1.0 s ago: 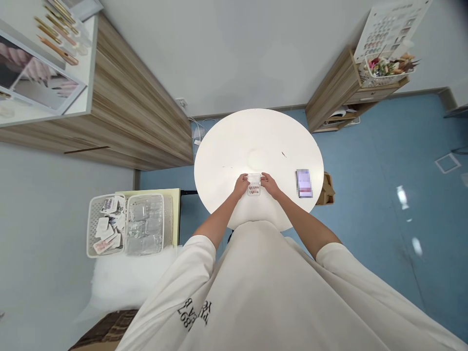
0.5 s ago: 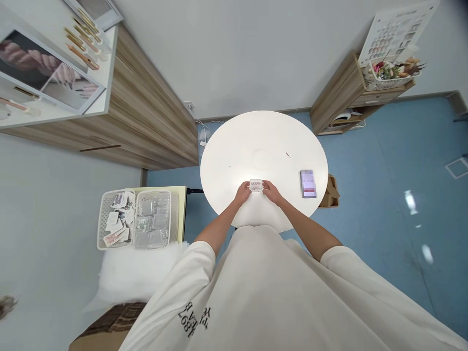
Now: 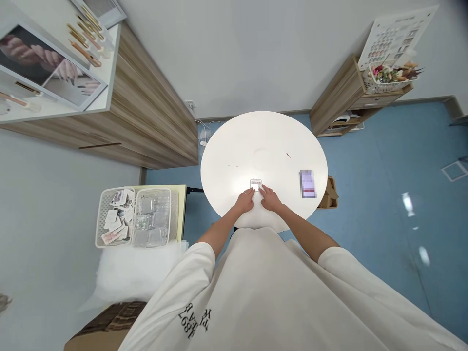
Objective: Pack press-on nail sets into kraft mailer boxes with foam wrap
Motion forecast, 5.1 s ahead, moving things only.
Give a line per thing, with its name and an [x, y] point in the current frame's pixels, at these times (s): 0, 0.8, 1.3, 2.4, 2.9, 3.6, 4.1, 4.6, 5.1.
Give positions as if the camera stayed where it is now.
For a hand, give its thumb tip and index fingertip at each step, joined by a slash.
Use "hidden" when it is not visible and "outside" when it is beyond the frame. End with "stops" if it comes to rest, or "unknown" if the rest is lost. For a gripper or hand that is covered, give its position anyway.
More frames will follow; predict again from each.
small clear press-on nail case: [255, 184] [241, 185] [230, 185] stops
white foam wrap sheet: hidden hidden hidden hidden hidden [123, 285] [121, 281] [113, 296] [167, 282]
left hand: [250, 201]/[255, 190] [236, 204]/[240, 191] [224, 203]/[229, 190] [234, 229]/[234, 215] [219, 253]/[217, 240] [167, 287]/[171, 275] [170, 284]/[172, 272] [168, 286]/[169, 271] [201, 280]/[205, 263]
right hand: [264, 201]/[260, 189] [249, 204]/[244, 190] [236, 203]/[233, 189] [251, 221]/[247, 210] [238, 240]/[234, 229] [189, 282]/[186, 268] [188, 280]/[187, 266] [168, 281]/[170, 272] [200, 255]/[201, 251]

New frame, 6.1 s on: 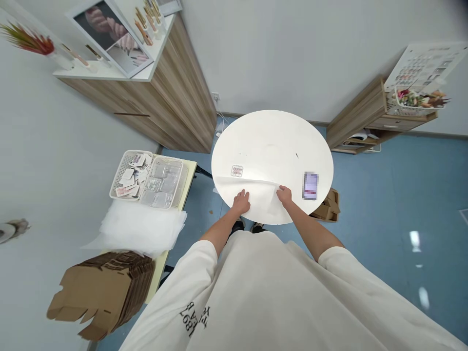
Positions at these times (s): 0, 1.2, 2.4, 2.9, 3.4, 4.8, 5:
small clear press-on nail case: [237, 171] [237, 171] [237, 171] [237, 171] [253, 179] [262, 181] [261, 181]
white foam wrap sheet: [250, 195] [260, 176] [262, 176] stops
left hand: [248, 204]/[248, 194] [251, 200]/[256, 192] [232, 177]/[238, 170] [231, 175]/[238, 170] [249, 184]/[253, 177] [256, 191]/[257, 183] [256, 197]/[256, 186]
right hand: [277, 191]/[278, 185] [266, 195]/[266, 188] [265, 196]/[264, 190] [264, 199]/[264, 193] [271, 202]/[268, 195] [273, 201]/[269, 200] [274, 197]/[271, 198]

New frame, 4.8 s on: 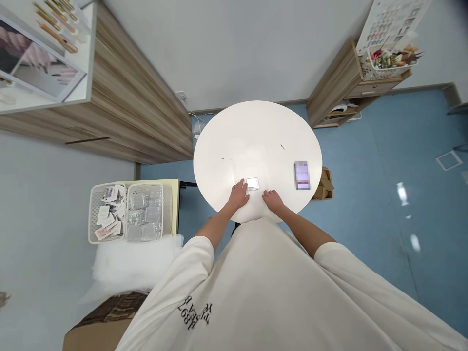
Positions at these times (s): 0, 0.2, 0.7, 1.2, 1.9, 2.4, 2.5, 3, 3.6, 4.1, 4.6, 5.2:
left hand: [248, 195]/[248, 186] [249, 202]/[247, 190] [245, 192]/[246, 192] [244, 189]/[249, 184] [248, 191]/[253, 183] [248, 193]/[251, 186] [248, 197]/[251, 190] [248, 200]/[250, 195] [246, 192]/[250, 180] [245, 192]/[249, 180] [245, 194]/[251, 184] [247, 190]/[249, 185]
right hand: [268, 200]/[264, 200] [268, 197]/[265, 198] [263, 196]/[263, 191] [264, 184]/[264, 187] [263, 180]/[263, 180] [261, 194]/[255, 189] [260, 196]/[254, 192] [258, 198]/[255, 197] [254, 181]/[253, 180] [263, 182]/[265, 177] [261, 184]/[266, 183] [264, 182]/[267, 181]

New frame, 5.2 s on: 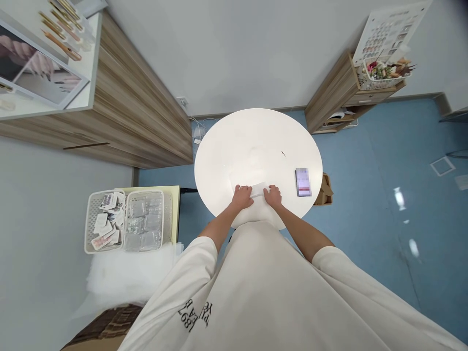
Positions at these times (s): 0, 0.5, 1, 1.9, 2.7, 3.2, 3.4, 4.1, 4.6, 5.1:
white foam wrap sheet: [255, 185] [253, 177] [255, 184] [252, 186] [246, 189] [246, 189] [246, 188] [251, 183] stops
left hand: [249, 197]/[251, 192] [249, 185]/[248, 175] [252, 198]/[254, 185] [251, 208]/[257, 196] [247, 206]/[253, 199] [242, 201]/[235, 197] [245, 199]/[237, 199] [254, 198]/[251, 195] [256, 198]/[255, 195] [253, 199]/[256, 194]
right hand: [266, 189]/[269, 188] [269, 185]/[271, 186] [267, 192]/[270, 189] [265, 194]/[269, 193] [258, 198]/[256, 190] [256, 199]/[255, 188] [256, 198]/[255, 189] [256, 198]/[255, 188] [261, 200]/[256, 194] [262, 200]/[257, 195]

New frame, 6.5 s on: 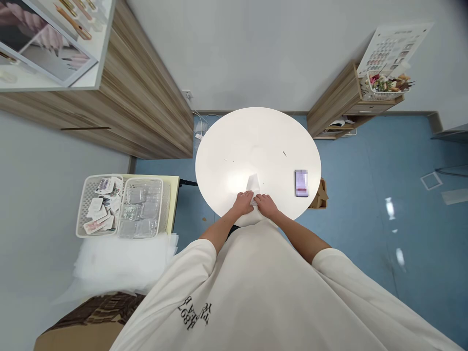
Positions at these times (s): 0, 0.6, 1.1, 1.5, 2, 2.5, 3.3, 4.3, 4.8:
white foam wrap sheet: [254, 188] [252, 183] [252, 183] [251, 183] [221, 182] [211, 179] stops
left hand: [251, 207]/[256, 196] [249, 192]/[247, 186] [248, 201]/[254, 188] [246, 201]/[253, 188] [215, 199]/[221, 184] [207, 196]/[212, 183] [218, 214]/[219, 200] [193, 296]/[188, 280] outside/[116, 347]
right hand: [261, 205]/[255, 202] [258, 188]/[254, 184] [257, 182]/[256, 179] [256, 190]/[255, 182] [228, 190]/[223, 179] [221, 191]/[220, 181] [246, 212]/[243, 203] [212, 269]/[207, 260] [142, 327]/[134, 322]

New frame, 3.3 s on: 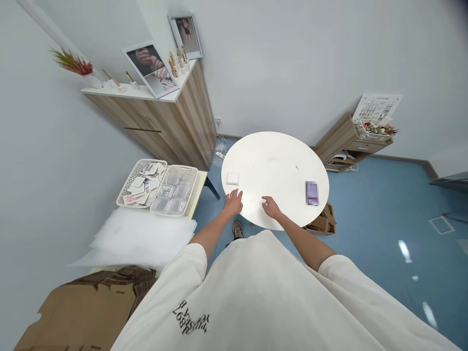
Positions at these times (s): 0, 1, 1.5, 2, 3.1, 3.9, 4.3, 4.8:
flat kraft mailer box blank: [77, 320] [77, 320] [77, 320] [92, 313] [83, 319] [108, 260] [221, 207] [268, 194]
left hand: [240, 203]/[242, 191] [211, 271]/[208, 255] [134, 322]/[128, 312] [113, 346]/[109, 340] outside/[98, 342] [121, 316]/[104, 298] [225, 243]/[217, 226] [267, 213]/[263, 202]
right hand: [264, 204]/[261, 198] [231, 249]/[226, 242] [158, 293]/[150, 289] [128, 317]/[124, 306] [121, 311]/[112, 308] [154, 266]/[132, 255] [249, 225]/[240, 209] [286, 212]/[284, 197]

